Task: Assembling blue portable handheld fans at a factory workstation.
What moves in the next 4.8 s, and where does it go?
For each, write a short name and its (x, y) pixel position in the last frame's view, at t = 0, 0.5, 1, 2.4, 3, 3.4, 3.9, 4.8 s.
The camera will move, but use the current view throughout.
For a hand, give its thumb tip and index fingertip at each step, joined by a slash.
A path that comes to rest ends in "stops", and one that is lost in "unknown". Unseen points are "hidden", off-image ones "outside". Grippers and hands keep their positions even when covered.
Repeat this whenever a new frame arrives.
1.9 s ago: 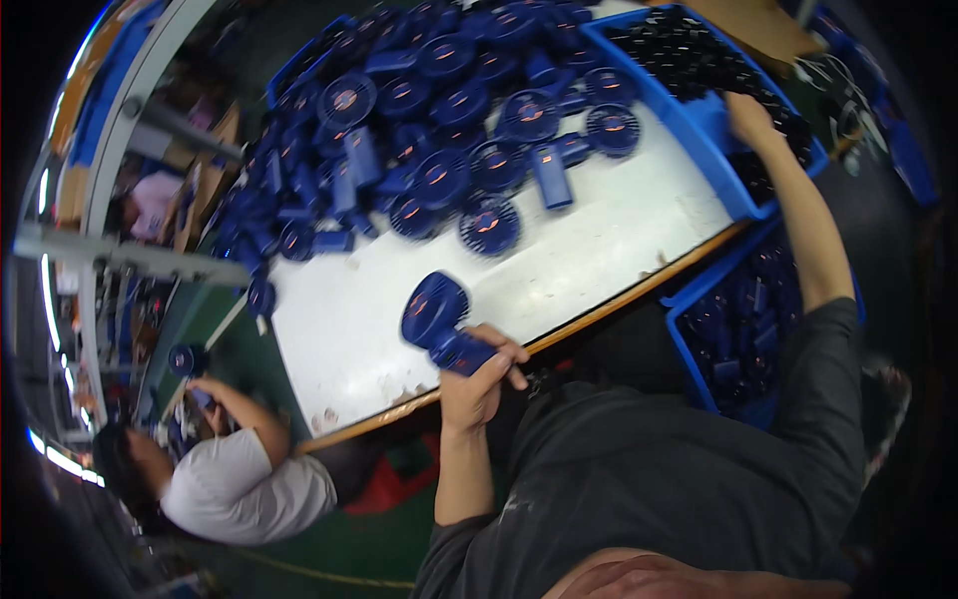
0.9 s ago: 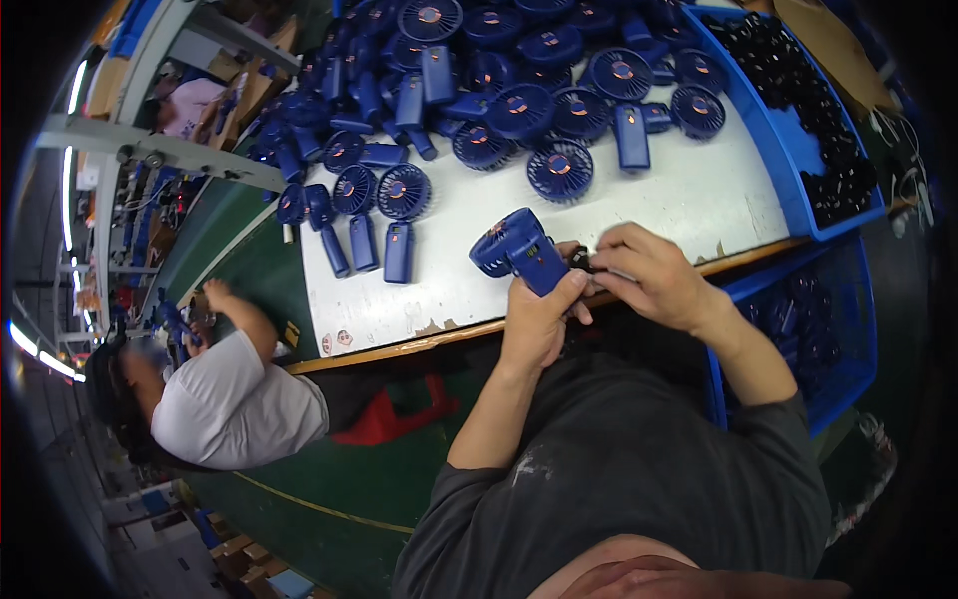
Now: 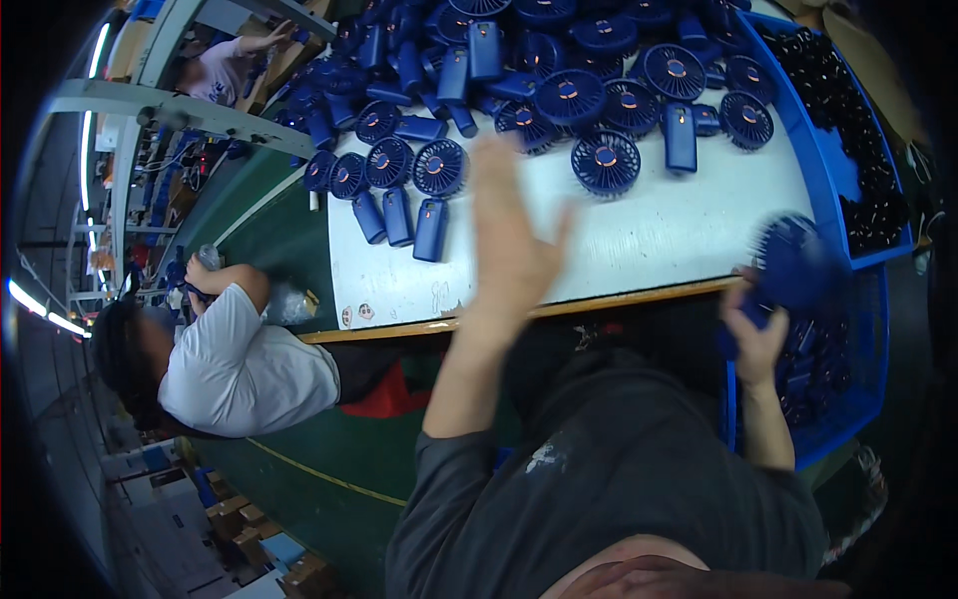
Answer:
blue handheld fan: (781, 282) (808, 344) hidden hidden hidden hidden hidden hidden
blue handheld fan: (436, 192) (430, 187) (601, 258) (586, 253) (610, 249) (701, 271) (825, 351) hidden
blue handheld fan: (392, 183) (392, 183) (392, 183) (392, 183) (392, 183) (392, 183) (392, 178) (597, 237)
left hand: (576, 221)/(513, 147) (451, 209)/(414, 185) (578, 240)/(589, 220) (618, 289)/(625, 270) (596, 256)/(632, 245) (647, 291)/(615, 197) (410, 195)/(367, 181) (638, 313)/(645, 263)
right hand: (732, 314)/(742, 276) (804, 358)/(818, 354) (600, 324)/(612, 291) (626, 280)/(620, 253) (616, 308)/(616, 245) (677, 332)/(673, 290) (827, 366)/(841, 368) (797, 152)/(790, 129)

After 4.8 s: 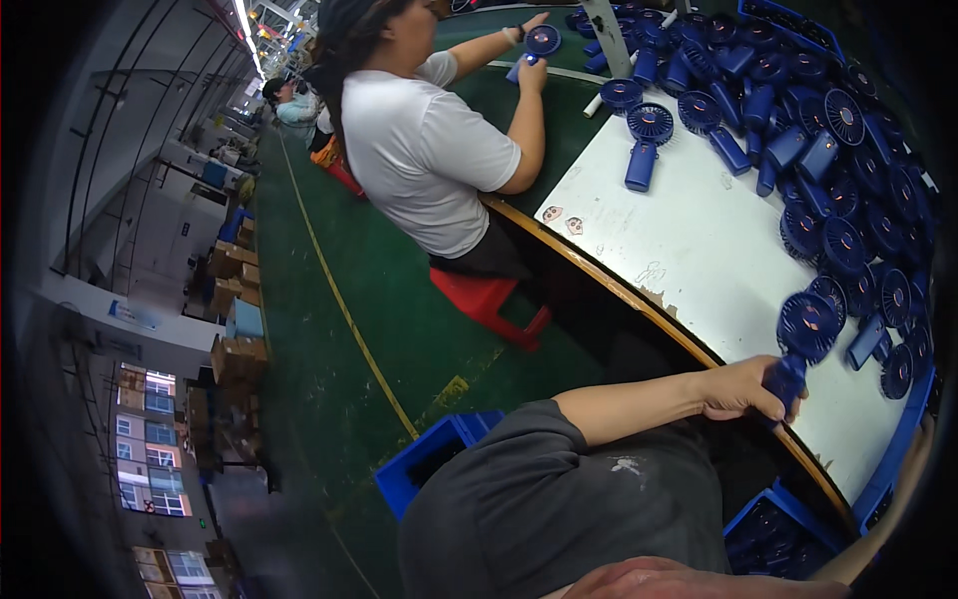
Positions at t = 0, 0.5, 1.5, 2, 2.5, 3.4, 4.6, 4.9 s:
blue handheld fan: (799, 347) (761, 305) (768, 317) (767, 321) (804, 362) (779, 575) hidden hidden
blue handheld fan: (709, 127) (709, 127) (709, 127) (709, 127) (709, 127) (710, 178) (787, 342) (776, 329)
small black clip: hidden hidden hidden (777, 384) (787, 360) hidden hidden hidden
left hand: (781, 419)/(804, 393) (766, 374)/(776, 355) (763, 387)/(769, 369) (769, 381)/(774, 361) (777, 368)/(786, 390) (718, 196)/(678, 151) (765, 404)/(786, 382) (779, 403)/(791, 379)

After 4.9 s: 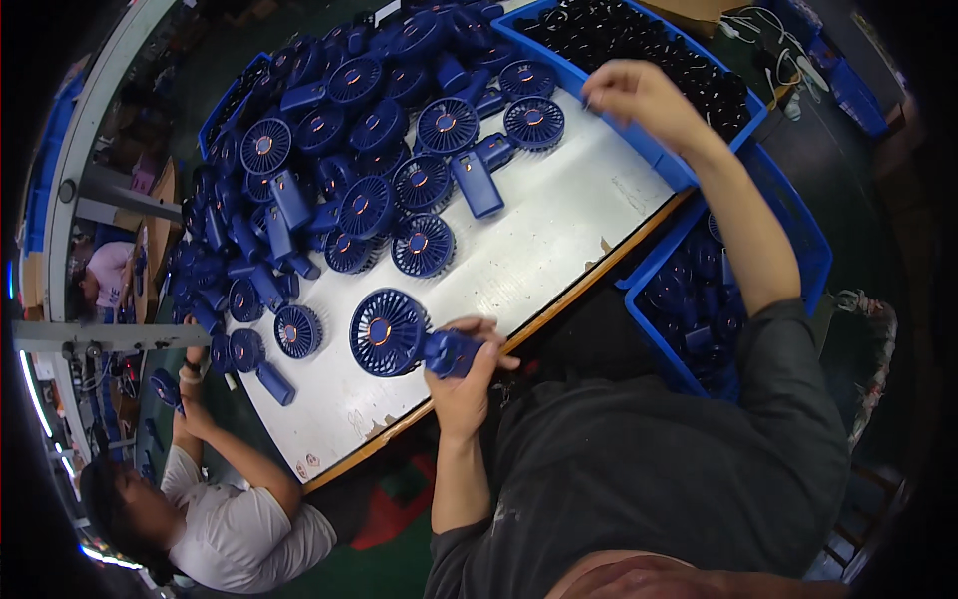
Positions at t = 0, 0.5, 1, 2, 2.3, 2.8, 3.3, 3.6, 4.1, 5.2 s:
blue handheld fan: (413, 340) (419, 334) (458, 330) (736, 253) hidden hidden hidden hidden hidden hidden
blue handheld fan: (289, 317) (289, 317) (289, 317) (294, 331) (399, 375) (472, 320) (440, 325) (411, 336) (433, 342) hidden
blue handheld fan: hidden hidden hidden hidden hidden hidden hidden hidden (305, 318) (319, 351)
small black clip: (591, 102) (478, 317) hidden hidden hidden hidden hidden hidden hidden hidden
small black clip: hidden hidden hidden hidden hidden hidden (591, 118) (488, 329) hidden hidden
left hand: (495, 346)/(479, 319) (491, 334)/(479, 316) (438, 339)/(493, 308) (305, 342)/(266, 359) (383, 366)/(336, 343) (484, 371)/(498, 316) (501, 337)/(492, 314) (478, 334)/(466, 310) (427, 339)/(478, 308) (353, 362)/(286, 358)
right hand: (597, 106)/(590, 105) (492, 333)/(492, 315) (487, 353)/(454, 326) (737, 270)/(748, 258) (580, 327)/(566, 276) (545, 292)/(528, 270) (595, 148)/(572, 108) (504, 337)/(484, 313) (476, 363)/(440, 326) (683, 261)/(684, 232)

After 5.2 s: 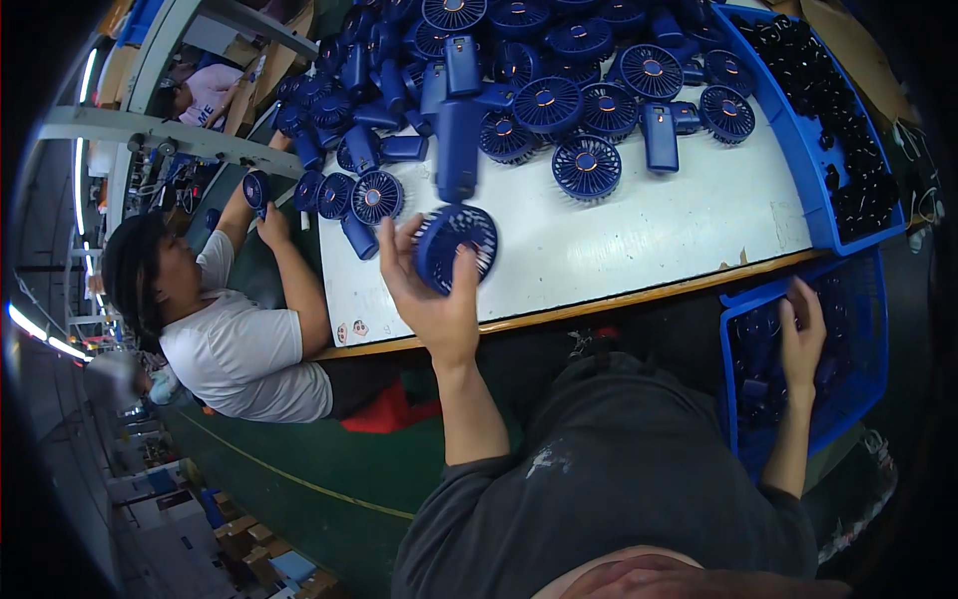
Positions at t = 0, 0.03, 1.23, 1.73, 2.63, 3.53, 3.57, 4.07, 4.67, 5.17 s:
blue handheld fan: (455, 217) (482, 223) (591, 245) (606, 249) (830, 308) hidden hidden hidden hidden hidden
blue handheld fan: hidden hidden hidden hidden (457, 183) (597, 303) (603, 320) (579, 258) (557, 244) (590, 254)
small black clip: hidden hidden (799, 143) (631, 252) hidden hidden hidden hidden hidden hidden
left hand: (474, 246)/(397, 214) (487, 259)/(404, 218) (633, 286)/(629, 262) (639, 283)/(642, 269) (490, 197)/(413, 167) (591, 268)/(594, 237) (584, 266)/(604, 242) (629, 324)/(632, 282) (623, 274)/(617, 251) (585, 251)/(620, 236)
right hand: (788, 308)/(799, 283) (775, 300)/(788, 268) (803, 148)/(800, 142) (644, 274)/(643, 245) (803, 317)/(817, 301) (627, 371)/(622, 322) (624, 374)/(622, 326) (830, 139)/(826, 128) (641, 279)/(639, 253) (611, 309)/(608, 244)

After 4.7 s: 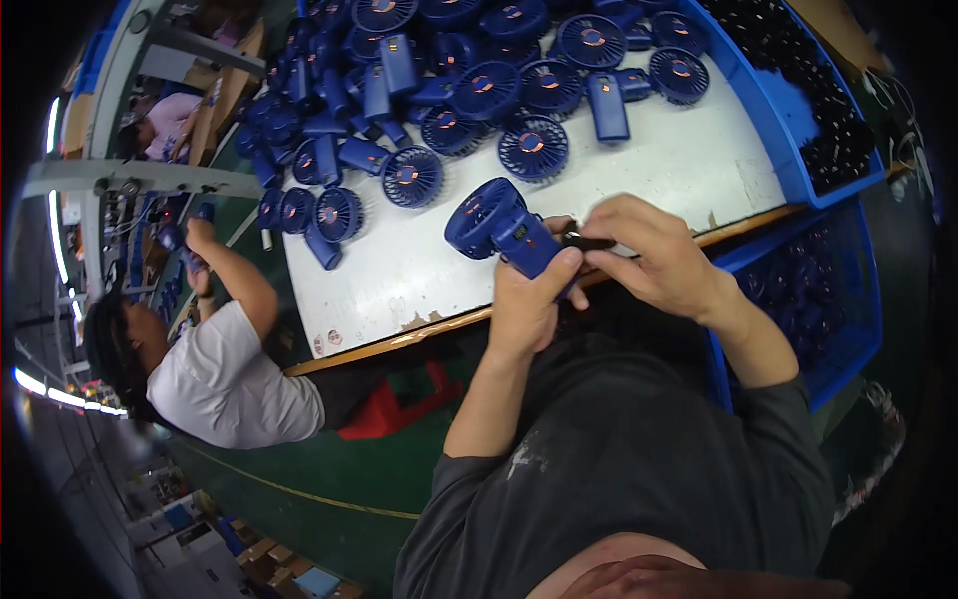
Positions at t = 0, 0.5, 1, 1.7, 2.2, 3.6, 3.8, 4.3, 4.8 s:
blue handheld fan: (504, 232) (540, 238) (816, 264) hidden hidden hidden hidden hidden hidden
blue handheld fan: (337, 198) (337, 198) (331, 203) (554, 311) (563, 268) (543, 233) (552, 240) (552, 223) (815, 256)
left hand: (576, 254)/(569, 231) (534, 236)/(572, 216) (349, 200)/(303, 204) (527, 357)/(539, 280) (560, 331)/(566, 231) (590, 273)/(599, 252) (539, 250)/(597, 238) (568, 235)/(601, 224) (427, 185)/(368, 193)
right hand: (595, 258)/(588, 231) (569, 291)/(553, 226) (794, 280)/(807, 266) (645, 303)/(629, 249) (604, 350)/(596, 311) (592, 253)/(579, 224) (576, 262)/(553, 224) (583, 282)/(576, 209) (781, 277)/(793, 257)

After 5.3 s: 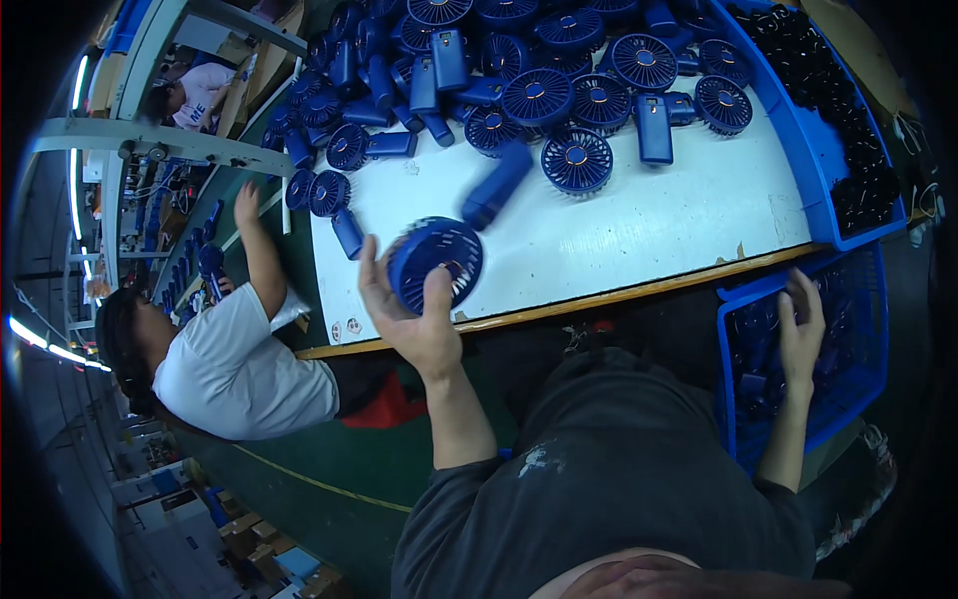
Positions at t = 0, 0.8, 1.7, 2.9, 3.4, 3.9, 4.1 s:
blue handheld fan: (454, 243) (572, 252) (544, 251) (565, 257) (851, 289) (831, 313) hidden
blue handheld fan: (337, 208) (337, 208) (337, 208) (337, 208) (333, 204) (368, 223) (535, 263)
left hand: (446, 261)/(376, 235) (602, 332)/(609, 283) (590, 302)/(586, 276) (555, 255)/(596, 240) (367, 199)/(319, 201) (398, 235)/(375, 221) (530, 282)/(526, 241)
right hand: (785, 300)/(797, 274) (799, 135)/(795, 126) (812, 106)/(818, 102) (593, 312)/(583, 254) (809, 307)/(824, 278) (822, 329)/(836, 321) (741, 312)/(744, 290)

